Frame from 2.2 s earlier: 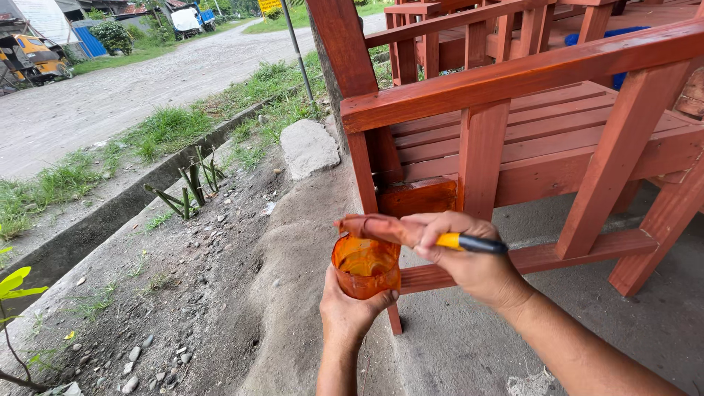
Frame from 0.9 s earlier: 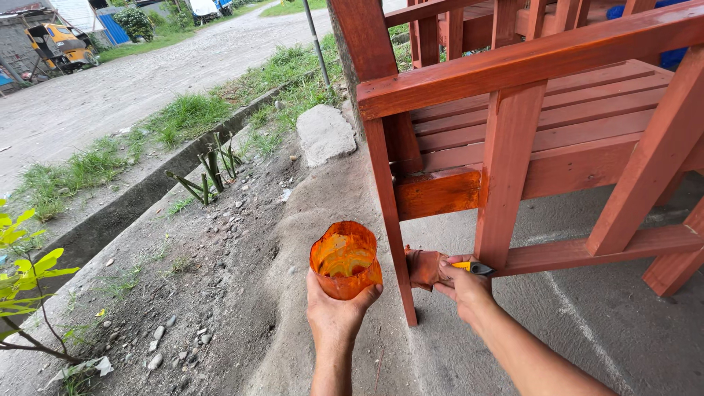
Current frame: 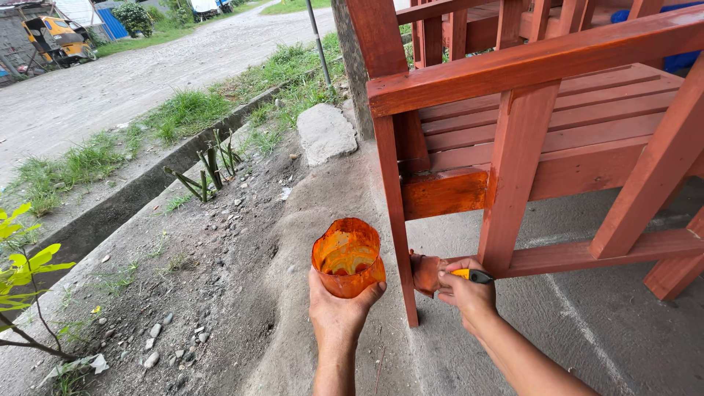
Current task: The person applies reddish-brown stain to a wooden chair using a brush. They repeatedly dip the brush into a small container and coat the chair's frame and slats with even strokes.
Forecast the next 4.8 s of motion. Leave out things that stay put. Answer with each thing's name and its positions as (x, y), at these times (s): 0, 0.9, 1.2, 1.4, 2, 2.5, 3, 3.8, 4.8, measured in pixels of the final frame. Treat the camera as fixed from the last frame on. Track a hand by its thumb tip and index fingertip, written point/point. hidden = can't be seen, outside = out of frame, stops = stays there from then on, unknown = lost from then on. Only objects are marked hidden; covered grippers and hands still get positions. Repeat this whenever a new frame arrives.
orange-stained cut plastic container: (348, 257) (350, 255) (351, 254) (351, 253) (361, 246) (363, 248) (360, 241) (348, 240) (376, 258)
paintbrush with yellow and black handle: (449, 274) (480, 136) (458, 190) (456, 167) (462, 153) (465, 156) (445, 162) (424, 258) (430, 326)
left hand: (383, 280)/(335, 253) (387, 279)/(339, 252) (387, 279)/(337, 253) (387, 277)/(337, 250) (398, 272)/(347, 237) (400, 274)/(349, 239) (398, 270)/(343, 241) (386, 264)/(330, 239) (408, 284)/(349, 253)
right hand: (437, 269)/(446, 265) (468, 142)/(485, 137) (443, 190)/(457, 187) (450, 173)/(462, 169) (458, 165)/(471, 161) (459, 160)/(472, 155) (435, 167)/(441, 158) (430, 265)/(428, 270) (438, 337)/(434, 334)

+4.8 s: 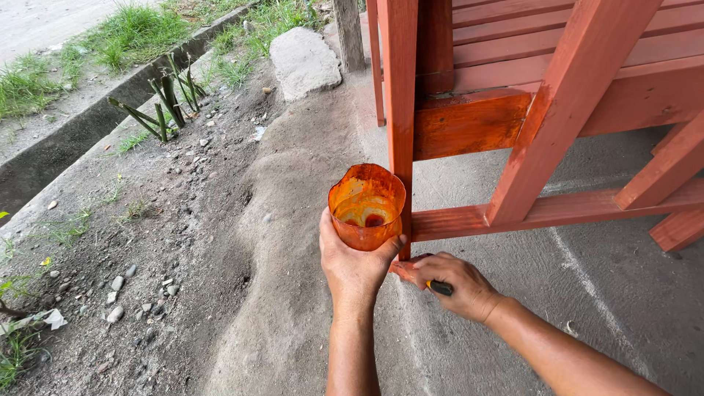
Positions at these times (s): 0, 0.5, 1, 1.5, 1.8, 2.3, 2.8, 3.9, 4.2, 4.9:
orange-stained cut plastic container: (366, 207) (363, 213) (361, 211) (357, 209) (354, 214) (359, 224) (372, 242) (374, 238) (373, 248) (381, 240)
paintbrush with yellow and black handle: (420, 278) (425, 298) (424, 303) (466, 270) (453, 270) (445, 266) (435, 255) (444, 272) stops
left hand: (403, 237)/(335, 201) (401, 240)/(342, 209) (400, 240)/(340, 208) (397, 236)/(331, 204) (394, 240)/(331, 210) (397, 253)/(335, 219) (408, 268)/(331, 235) (412, 262)/(328, 230) (415, 268)/(336, 238) (418, 270)/(340, 232)
right hand: (428, 289)/(425, 287) (433, 311)/(428, 308) (431, 318)/(427, 316) (467, 269)/(472, 267) (464, 252)/(458, 250) (443, 255)/(452, 252) (419, 248)/(427, 245) (440, 263)/(449, 262) (446, 259)/(438, 255) (430, 263)/(438, 259)

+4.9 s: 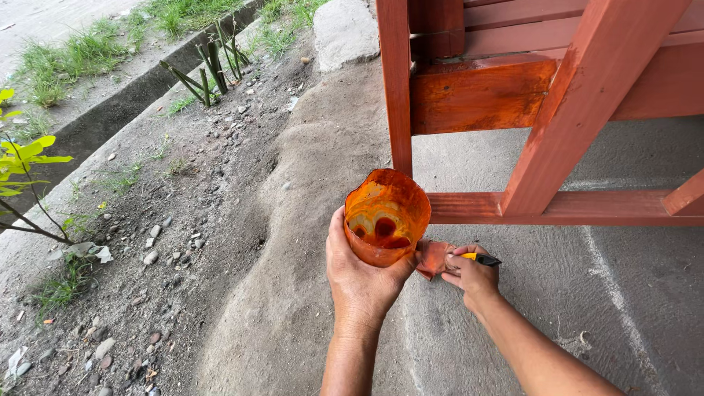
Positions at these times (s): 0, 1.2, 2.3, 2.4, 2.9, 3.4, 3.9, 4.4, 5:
orange-stained cut plastic container: (386, 218) (391, 220) (418, 161) (403, 159) (382, 155) (362, 155) (350, 156) (390, 160) (380, 157)
paintbrush with yellow and black handle: (453, 259) (450, 258) (463, 216) (458, 212) (469, 186) (460, 199) (449, 206) (470, 222) (468, 211)
left hand: (420, 253)/(345, 205) (422, 253)/(349, 207) (449, 209)/(368, 145) (439, 205)/(354, 145) (422, 197)/(338, 143) (408, 192)/(329, 146) (399, 191)/(317, 143) (427, 202)/(346, 152) (424, 198)/(347, 148)
right hand: (445, 250)/(454, 247) (438, 245)/(448, 243) (458, 231)/(455, 218) (458, 221)/(451, 207) (463, 194)/(459, 185) (446, 207)/(449, 192) (446, 214)/(438, 201) (466, 251)/(458, 229) (466, 230)/(459, 209)

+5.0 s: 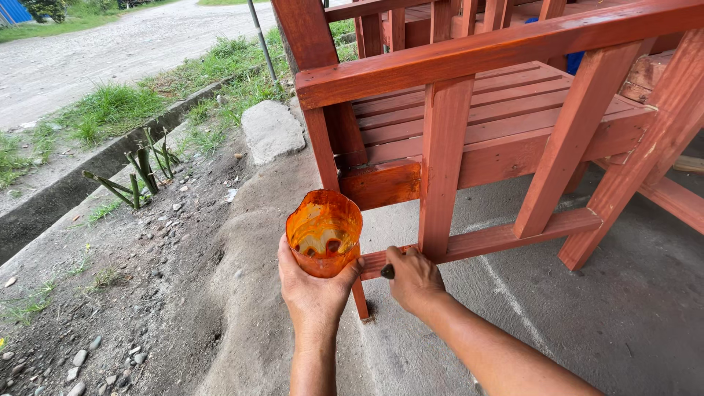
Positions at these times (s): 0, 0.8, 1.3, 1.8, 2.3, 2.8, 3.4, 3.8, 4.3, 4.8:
orange-stained cut plastic container: (323, 233) (316, 227) (325, 229) (336, 223) (338, 222) (335, 223) (340, 229) (334, 235) (332, 234) (323, 236)
paintbrush with yellow and black handle: (400, 264) (406, 190) (417, 266) (411, 182) (397, 137) (412, 167) (415, 263) (415, 286) (402, 263) (401, 296)
left hand: (363, 259)/(296, 230) (356, 251)/(279, 230) (363, 255)/(291, 230) (374, 249)/(300, 223) (375, 250)/(302, 222) (372, 249)/(300, 224) (376, 256)/(302, 228) (372, 261)/(297, 235) (370, 261)/(297, 236) (362, 257)/(290, 235)
right hand: (402, 279)/(393, 263) (403, 219)/(404, 213) (415, 294)/(414, 282) (409, 203)/(405, 204) (388, 170)/(388, 171) (402, 205)/(404, 189) (412, 289)/(414, 278) (409, 309)/(412, 305) (405, 285)/(393, 270) (401, 308)/(403, 303)

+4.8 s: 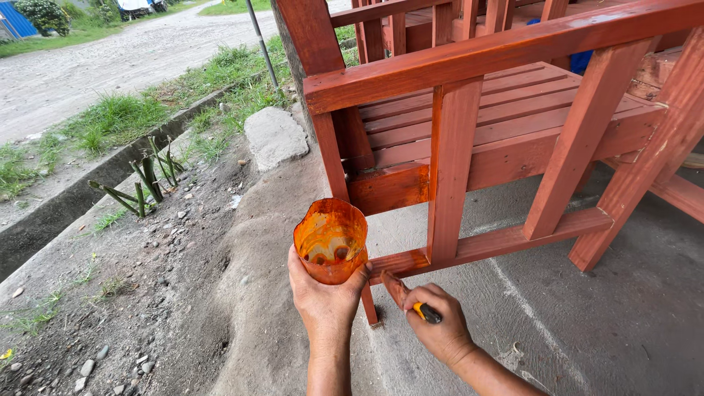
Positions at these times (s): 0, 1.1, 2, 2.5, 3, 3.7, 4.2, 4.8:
orange-stained cut plastic container: (330, 241) (349, 245) (332, 246) (379, 263) (398, 279) (397, 264) (346, 266) (335, 269)
paintbrush with yellow and black handle: (409, 300) (506, 270) (387, 308) (475, 252) (428, 282) (449, 236) (418, 252) (407, 247)
left hand: (370, 262)/(297, 241) (386, 271)/(313, 241) (370, 272)/(297, 246) (407, 294)/(351, 252) (425, 308)/(374, 251) (419, 299)/(361, 252) (375, 294)/(315, 264) (364, 296)/(301, 266)
right hand: (410, 313)/(412, 308) (506, 278)/(506, 272) (382, 315)/(384, 313) (474, 262)/(474, 255) (434, 293)/(436, 295) (444, 250)/(446, 244) (411, 258)/(413, 249) (395, 249)/(398, 245)

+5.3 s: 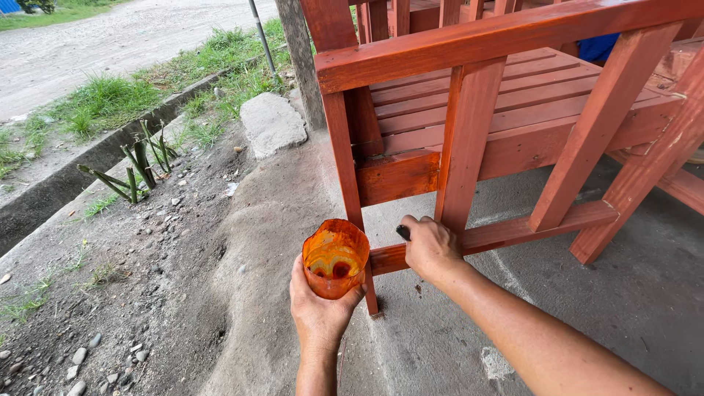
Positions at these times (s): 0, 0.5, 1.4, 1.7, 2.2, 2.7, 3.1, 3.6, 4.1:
orange-stained cut plastic container: (336, 259) (336, 256) (393, 230) (392, 225) (388, 229) (400, 224) (398, 217) (383, 209) (376, 219)
paintbrush with yellow and black handle: (418, 234) (398, 243) (485, 192) (488, 212) (457, 269) (508, 142) (509, 148) (474, 182) (443, 277)
left hand: (364, 282)/(303, 253) (366, 281)/(302, 251) (422, 256)/(358, 221) (424, 247)/(361, 217) (420, 254)/(356, 221) (430, 250)/(359, 213) (429, 247)/(356, 208) (419, 233)/(345, 207) (410, 242)/(337, 219)
right hand: (414, 241)/(408, 232) (392, 233)/(400, 233) (495, 201)/(489, 202) (490, 242)/(486, 240) (467, 285)/(457, 285) (513, 153)/(496, 147) (505, 182)/(501, 177) (476, 211)/(479, 211) (450, 301)/(451, 301)

